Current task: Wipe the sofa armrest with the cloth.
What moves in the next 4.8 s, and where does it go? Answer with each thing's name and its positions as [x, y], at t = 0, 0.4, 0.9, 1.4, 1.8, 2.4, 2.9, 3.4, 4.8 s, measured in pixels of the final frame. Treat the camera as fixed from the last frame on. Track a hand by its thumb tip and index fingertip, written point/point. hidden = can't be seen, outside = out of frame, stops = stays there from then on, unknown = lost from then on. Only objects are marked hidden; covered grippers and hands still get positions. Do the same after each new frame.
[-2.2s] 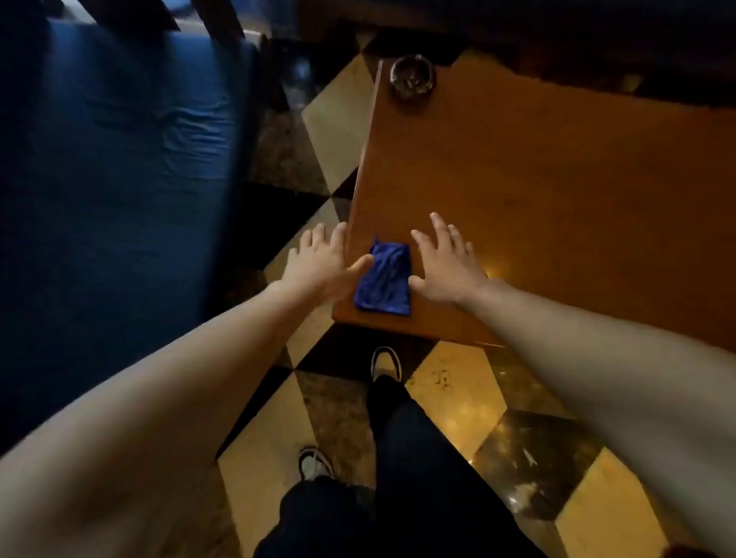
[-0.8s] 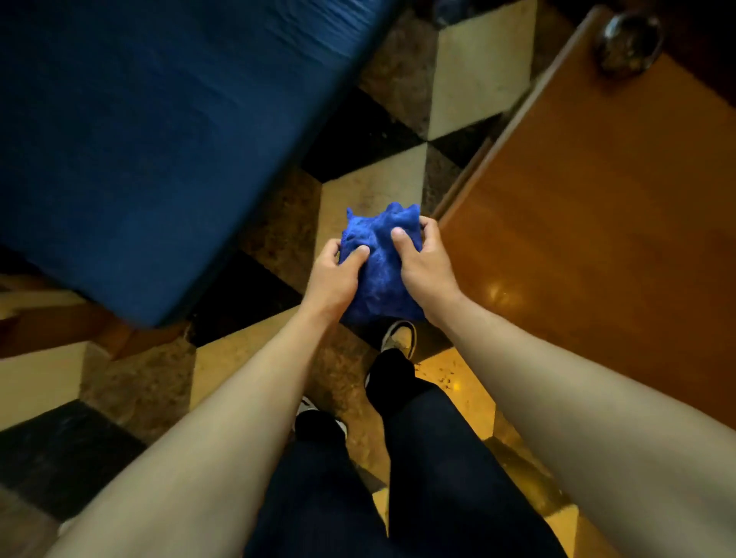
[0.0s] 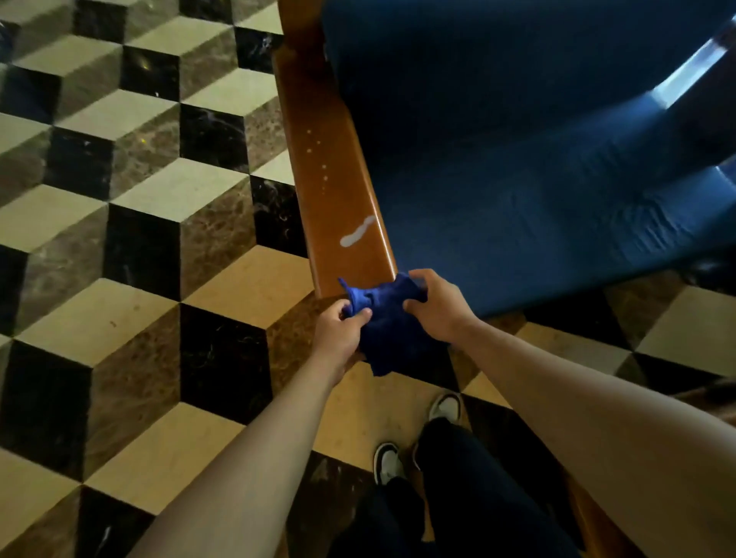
blue cloth: [388, 322] [345, 275] [351, 238] [364, 226] [373, 269] [334, 262] [372, 222] [366, 242] [312, 151]
left hand: [369, 310]/[369, 309] [340, 287]/[338, 273] [340, 248]/[338, 264] [309, 241]/[308, 248] [313, 230]/[321, 249] [300, 230]/[317, 244] [298, 233]/[317, 245] [289, 205]/[308, 214] [269, 121]/[284, 137]
right hand: [409, 302]/[407, 275] [368, 256]/[356, 240] [356, 225]/[367, 210] [347, 209]/[385, 196] [351, 267]/[377, 241] [310, 284]/[316, 244] [356, 203]/[390, 213] [350, 238]/[379, 216] [291, 164]/[307, 128]

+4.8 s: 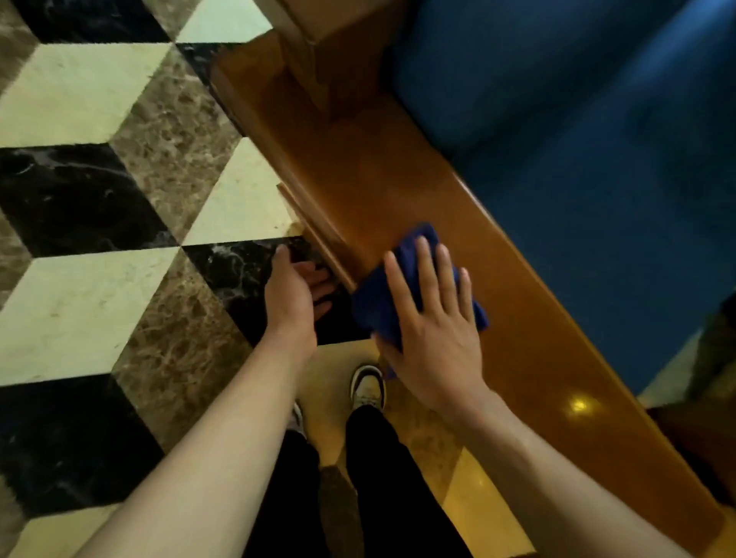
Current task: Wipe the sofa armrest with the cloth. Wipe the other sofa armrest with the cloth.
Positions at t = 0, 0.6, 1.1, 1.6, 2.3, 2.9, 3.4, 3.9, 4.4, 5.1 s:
blue cloth: [412, 290] [447, 206] [632, 425] [704, 494] [511, 392] [326, 183] [233, 90] [404, 219] [581, 435] [470, 469]
left hand: [281, 250]/[320, 263] [326, 233]/[351, 257] [401, 312]/[408, 337] [388, 299]/[395, 319] [323, 238]/[358, 255] [197, 112]/[259, 145] [182, 88]/[236, 111] [308, 207]/[340, 229] [439, 349]/[433, 368] [463, 432]/[453, 440]
right hand: [381, 331]/[399, 258] [428, 186]/[477, 186] [632, 422]/[633, 403] [703, 478]/[721, 482] [460, 410]/[482, 352] [304, 213]/[289, 155] [225, 110]/[215, 59] [385, 222]/[427, 179] [562, 430]/[609, 403] [475, 460]/[453, 436]

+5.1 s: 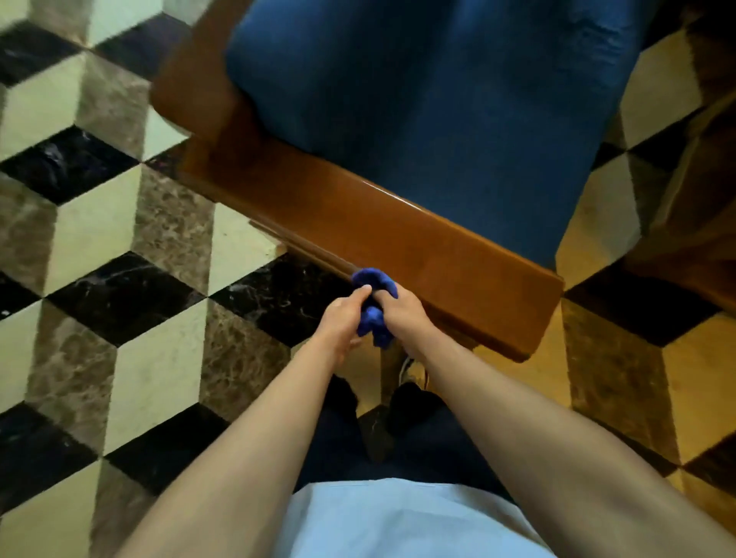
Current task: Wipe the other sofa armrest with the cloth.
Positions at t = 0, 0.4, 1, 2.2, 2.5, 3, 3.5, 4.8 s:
blue cloth: [374, 301] [118, 248] [17, 84] outside outside outside outside outside
left hand: [361, 285]/[368, 296] [114, 223]/[148, 229] outside/[21, 77] outside outside outside outside outside
right hand: [369, 293]/[357, 288] [106, 260]/[112, 227] [15, 51]/[18, 61] outside outside outside outside outside

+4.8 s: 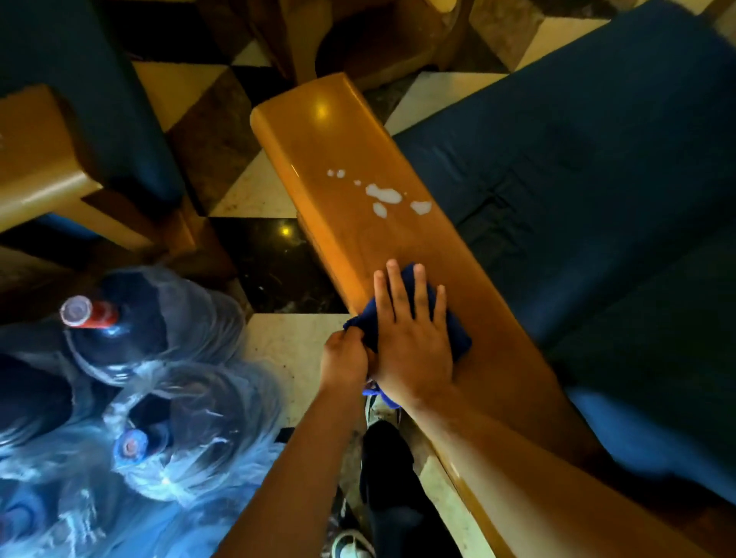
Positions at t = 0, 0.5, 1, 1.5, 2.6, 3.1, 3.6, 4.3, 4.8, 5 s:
blue cloth: [405, 328] [400, 310] [398, 238] [347, 120] [313, 170] [458, 432] [417, 329] [506, 537] [344, 219] [300, 146]
left hand: [356, 334]/[363, 342] [372, 312]/[334, 315] [289, 200]/[299, 225] [248, 126]/[269, 152] [264, 182]/[294, 202] [406, 380]/[422, 411] [352, 310]/[374, 321] [459, 473]/[445, 489] [281, 212]/[305, 232] [232, 163]/[257, 175]
right hand: [355, 339]/[383, 269] [385, 315]/[450, 277] [371, 216]/[433, 187] [338, 82]/[365, 99] [280, 186]/[335, 133] [446, 448]/[481, 396] [386, 341]/[427, 290] [485, 535]/[506, 476] [302, 219]/[328, 168] [269, 161]/[280, 120]

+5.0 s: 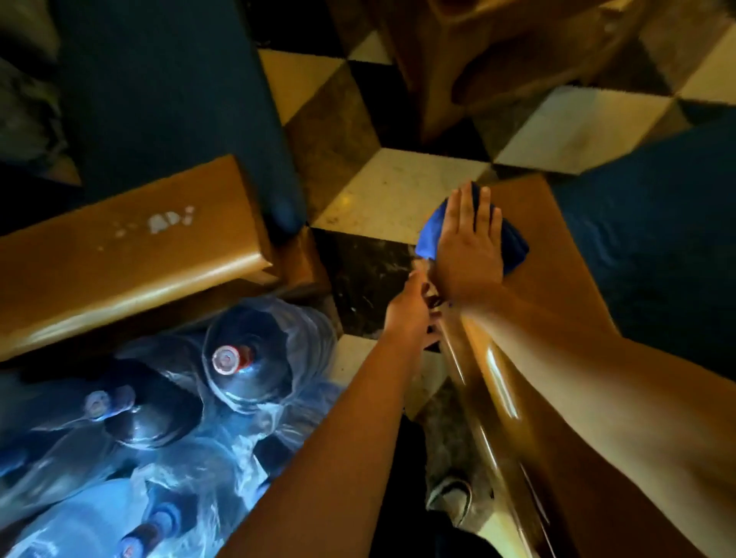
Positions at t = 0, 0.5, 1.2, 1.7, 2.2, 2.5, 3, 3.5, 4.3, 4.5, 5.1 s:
blue cloth: [469, 236] [290, 183] [124, 225] [166, 222] [152, 256] [169, 250] [265, 254] [26, 327] outside outside [29, 361]
left hand: [412, 268]/[434, 282] [264, 259]/[290, 263] [128, 329]/[148, 306] [134, 332]/[155, 305] [145, 339]/[178, 303] [190, 325]/[209, 283] [220, 363]/[232, 326] [71, 362]/[94, 327] outside/[25, 356] [4, 398]/[31, 350] [93, 380]/[110, 332]
right hand: [432, 246]/[451, 202] [279, 182]/[283, 179] [78, 235]/[134, 233] [180, 243]/[134, 211] [202, 260]/[147, 280] [204, 260]/[154, 284] [287, 240]/[270, 279] [41, 336]/[6, 354] outside outside [28, 376]/[46, 377]

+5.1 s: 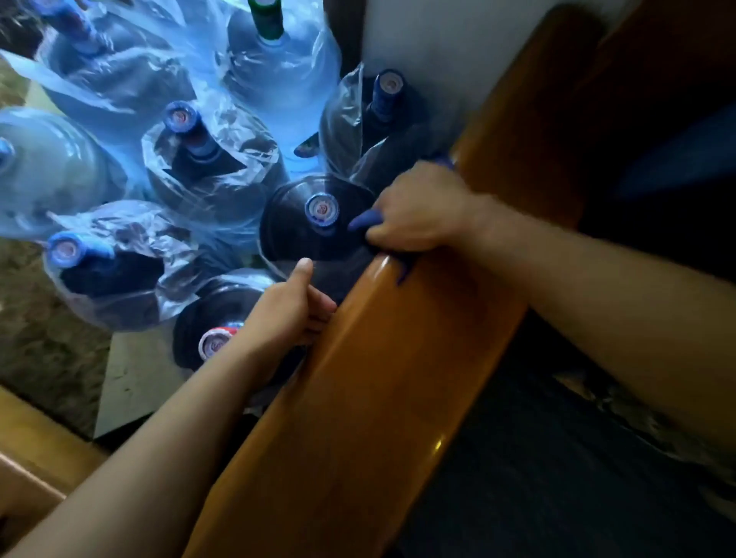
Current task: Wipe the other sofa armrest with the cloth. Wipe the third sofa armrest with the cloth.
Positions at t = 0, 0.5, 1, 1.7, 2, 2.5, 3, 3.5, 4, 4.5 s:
blue cloth: [397, 224] [398, 215] [226, 521] outside outside outside outside outside outside outside
left hand: [307, 258]/[336, 311] [193, 397]/[242, 441] [94, 521]/[161, 526] [125, 499]/[174, 520] [152, 541]/[204, 542] outside outside outside outside outside
right hand: [370, 220]/[379, 213] [347, 234]/[379, 223] outside/[211, 502] outside/[226, 555] outside outside outside outside outside outside

